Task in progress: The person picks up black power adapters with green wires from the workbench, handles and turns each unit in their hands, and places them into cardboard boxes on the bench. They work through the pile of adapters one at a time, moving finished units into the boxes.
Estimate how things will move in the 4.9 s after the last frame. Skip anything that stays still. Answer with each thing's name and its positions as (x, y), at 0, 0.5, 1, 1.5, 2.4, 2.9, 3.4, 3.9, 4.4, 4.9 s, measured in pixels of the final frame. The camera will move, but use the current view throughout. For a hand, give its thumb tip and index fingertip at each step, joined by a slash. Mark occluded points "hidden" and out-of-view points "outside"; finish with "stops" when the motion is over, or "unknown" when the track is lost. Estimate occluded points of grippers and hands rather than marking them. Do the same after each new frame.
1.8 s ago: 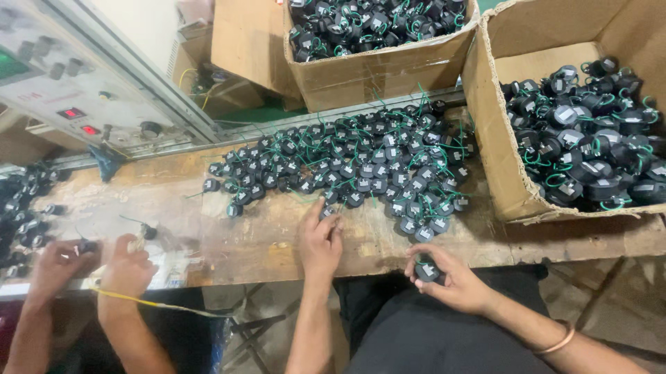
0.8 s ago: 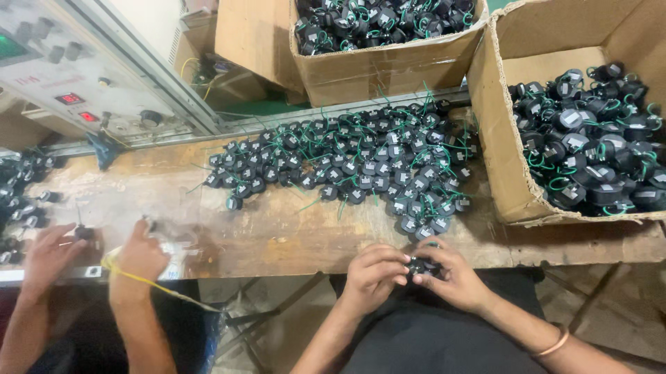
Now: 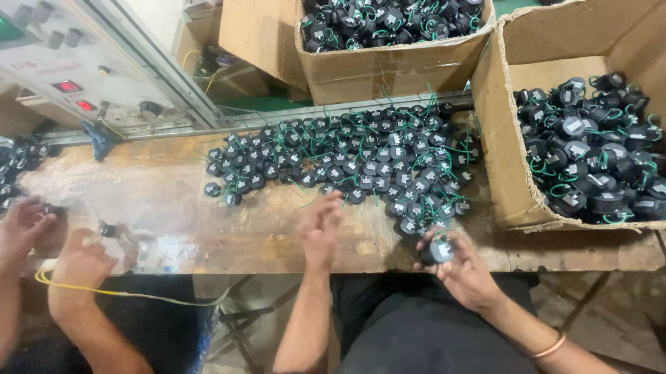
black adapter with green wire: (427, 255) (429, 275) (426, 266) hidden hidden hidden hidden hidden hidden hidden
black adapter with green wire: (441, 249) (450, 271) (449, 258) (445, 273) (465, 265) (463, 259) (453, 261) (455, 267) (465, 268) (466, 266)
black adapter with green wire: (329, 191) (325, 217) (365, 235) (423, 267) (446, 257) (445, 251) (438, 249) (437, 257) (448, 257) (450, 256)
black adapter with green wire: hidden (336, 210) (335, 215) (335, 215) (335, 213) (336, 224) (420, 262) (416, 267) (429, 272) (432, 271)
black adapter with green wire: hidden hidden hidden (357, 197) (357, 197) (357, 197) (357, 197) (357, 197) (345, 194) (342, 216)
left hand: (340, 210)/(336, 202) (334, 218)/(325, 204) (364, 224)/(363, 212) (417, 268)/(408, 262) (328, 228)/(323, 215) (333, 222)/(332, 224) (417, 237)/(415, 231) (418, 257)/(405, 251) (361, 206)/(348, 187) (341, 209)/(330, 201)
right hand: (441, 268)/(438, 239) (431, 287)/(434, 276) (439, 269)/(418, 235) (418, 284)/(418, 259) (448, 269)/(433, 248) (451, 261)/(434, 240) (437, 266)/(423, 239) (430, 271)/(429, 243) (446, 274)/(439, 244) (451, 273)/(442, 241)

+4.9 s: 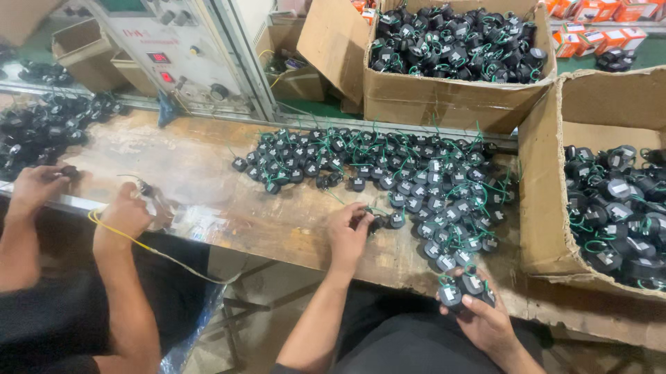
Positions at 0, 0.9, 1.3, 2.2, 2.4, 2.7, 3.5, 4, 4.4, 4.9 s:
black adapter with green wire: (371, 223) (448, 282) (440, 293) hidden hidden hidden hidden hidden hidden hidden
black adapter with green wire: hidden (381, 226) (381, 226) (377, 226) (378, 229) (381, 220) (435, 292) (440, 292) (439, 297) hidden
black adapter with green wire: (395, 220) (395, 220) (395, 220) (395, 220) (395, 220) (395, 220) (395, 220) (377, 226) (432, 268) (442, 287)
left hand: (373, 216)/(364, 205) (432, 280)/(435, 271) (436, 280)/(423, 274) (373, 225)/(369, 210) (371, 219)/(370, 212) (397, 219)/(398, 213) (440, 280)/(424, 271) (383, 235)/(386, 221) (445, 283)/(438, 260) (443, 281)/(446, 263)
right hand: (469, 300)/(464, 269) (457, 291)/(462, 259) (450, 299)/(456, 266) (645, 216)/(620, 187) (644, 218)/(639, 212) (492, 281)/(505, 242) (427, 303)/(432, 285) (433, 300)/(429, 274) (427, 300)/(436, 245) (431, 305)/(432, 267)

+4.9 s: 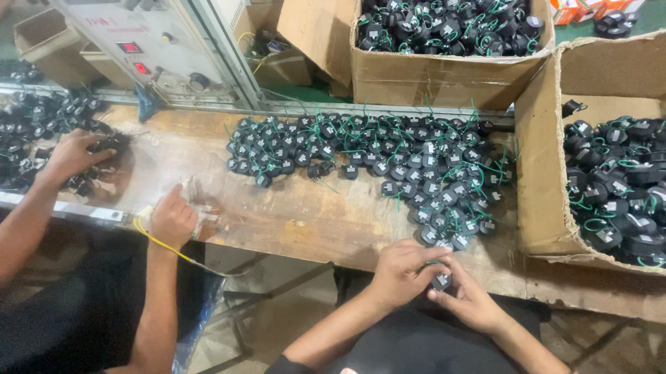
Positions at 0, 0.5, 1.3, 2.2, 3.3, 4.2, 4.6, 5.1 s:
black adapter with green wire: (441, 279) (451, 280) (449, 276) (444, 294) hidden hidden hidden hidden
black adapter with green wire: hidden hidden hidden (328, 207) (431, 279) (445, 284) (442, 290) (450, 293)
left hand: (442, 269)/(445, 251) (440, 287)/(436, 275) (309, 141)/(281, 121) (335, 202)/(320, 184) (433, 255)/(432, 242) (433, 275)/(441, 268) (431, 277)/(416, 269) (363, 223)/(354, 211)
right hand: (431, 292)/(430, 253) (432, 290)/(431, 269) (428, 292)/(424, 253) (428, 300)/(416, 289) (424, 293)/(419, 257) (430, 297)/(434, 268) (426, 300)/(430, 280) (422, 303)/(440, 291)

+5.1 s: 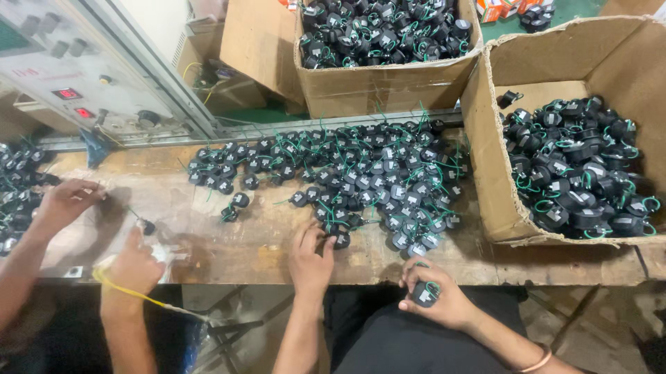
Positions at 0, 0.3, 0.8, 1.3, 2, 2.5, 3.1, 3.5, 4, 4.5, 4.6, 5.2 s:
black adapter with green wire: (425, 294) (429, 290) (431, 290) (425, 289) (426, 300) (451, 275) (454, 273) (451, 275) (455, 268) (450, 276) (448, 275) (454, 277)
black adapter with green wire: (325, 237) (326, 240) (295, 255) (406, 282) (402, 296) (429, 268) (433, 266) (430, 267) (436, 257) (430, 267) (428, 266) (435, 268)
black adapter with green wire: hidden hidden hidden hidden hidden hidden (295, 233) (289, 244) (345, 259) (412, 284) (410, 281) (416, 285)
left hand: (333, 238)/(322, 228) (331, 240)/(325, 226) (304, 256)/(293, 239) (402, 270)/(404, 263) (365, 281)/(353, 277) (337, 252)/(327, 237) (304, 224)/(299, 215) (298, 230)/(289, 225) (337, 258)/(333, 251) (386, 270)/(389, 270) (400, 286)/(392, 280) (334, 250)/(331, 245)
right hand: (401, 309)/(416, 294) (403, 303)/(418, 290) (405, 304)/(421, 292) (398, 298)/(395, 262) (403, 314)/(398, 289) (427, 280)/(419, 257) (432, 280)/(423, 258) (428, 282)/(420, 257) (437, 269)/(426, 248) (427, 285)/(419, 257) (421, 284)/(415, 257) (433, 285)/(421, 259)

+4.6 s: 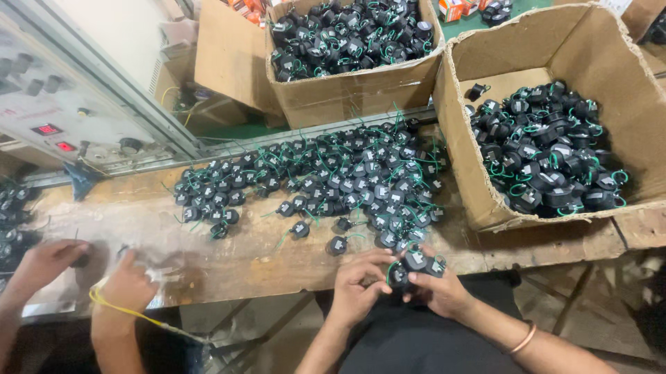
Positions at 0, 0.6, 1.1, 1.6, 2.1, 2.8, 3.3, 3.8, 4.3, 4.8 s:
black adapter with green wire: (415, 260) (421, 261) (427, 254) (416, 251) (420, 263) hidden hidden hidden hidden hidden
black adapter with green wire: (300, 230) (300, 230) (300, 230) (300, 230) (300, 230) (301, 228) (346, 257) (395, 274) (391, 284) (404, 286)
black adapter with green wire: (399, 276) (405, 279) (411, 270) (403, 269) (395, 264) hidden hidden hidden hidden hidden
black adapter with green wire: (337, 245) (337, 245) (314, 257) (395, 278) (395, 288) hidden hidden hidden hidden hidden
black adapter with green wire: hidden (285, 209) (285, 209) (285, 209) (285, 209) (285, 209) (285, 209) (285, 209) (285, 209) (298, 222)
left hand: (389, 282)/(381, 278) (323, 255)/(319, 251) (324, 255)/(318, 241) (402, 257)/(397, 250) (392, 278)/(375, 272) (297, 227)/(292, 214) (337, 259)/(316, 229) (379, 266)/(385, 259) (374, 265)/(364, 261) (307, 225)/(296, 209)
right hand: (410, 278)/(403, 253) (420, 278)/(407, 254) (429, 268)/(413, 245) (411, 274)/(407, 239) (407, 290)/(407, 255) (586, 163)/(621, 124) (449, 262)/(448, 221) (394, 289)/(385, 266) (395, 296)/(389, 274) (399, 293)/(385, 274)

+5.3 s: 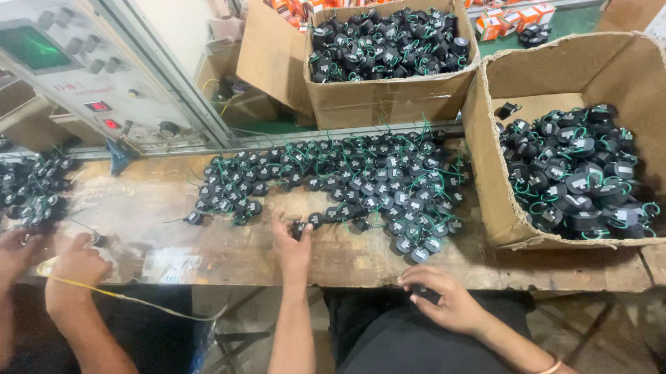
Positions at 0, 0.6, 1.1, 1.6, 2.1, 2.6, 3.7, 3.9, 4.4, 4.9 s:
black adapter with green wire: (423, 292) (410, 280) (424, 296) (428, 294) hidden hidden hidden hidden hidden hidden
black adapter with green wire: (298, 230) (371, 277) (410, 296) (414, 292) (410, 289) (423, 285) hidden hidden hidden hidden
black adapter with green wire: (315, 219) (315, 219) (315, 219) (315, 219) (324, 223) (300, 232) (415, 288) (417, 286) (435, 284) (437, 280)
black adapter with green wire: (332, 214) (332, 214) (332, 214) (332, 214) (332, 214) (332, 214) (332, 214) (332, 214) (335, 218) (340, 244)
left hand: (310, 221)/(278, 205) (365, 257)/(361, 248) (401, 290)/(403, 282) (396, 281)/(388, 273) (330, 230)/(332, 221) (314, 223)/(309, 215) (401, 284)/(412, 275) (412, 291)/(403, 282) (345, 237)/(331, 215) (337, 247)/(339, 244)
right hand: (415, 298)/(405, 284) (403, 297)/(397, 258) (408, 306)/(396, 283) (415, 299)/(409, 285) (407, 304)/(394, 264) (412, 288)/(404, 286) (403, 304)/(401, 276) (404, 304)/(403, 283) (408, 298)/(423, 286) (413, 289)/(408, 267)

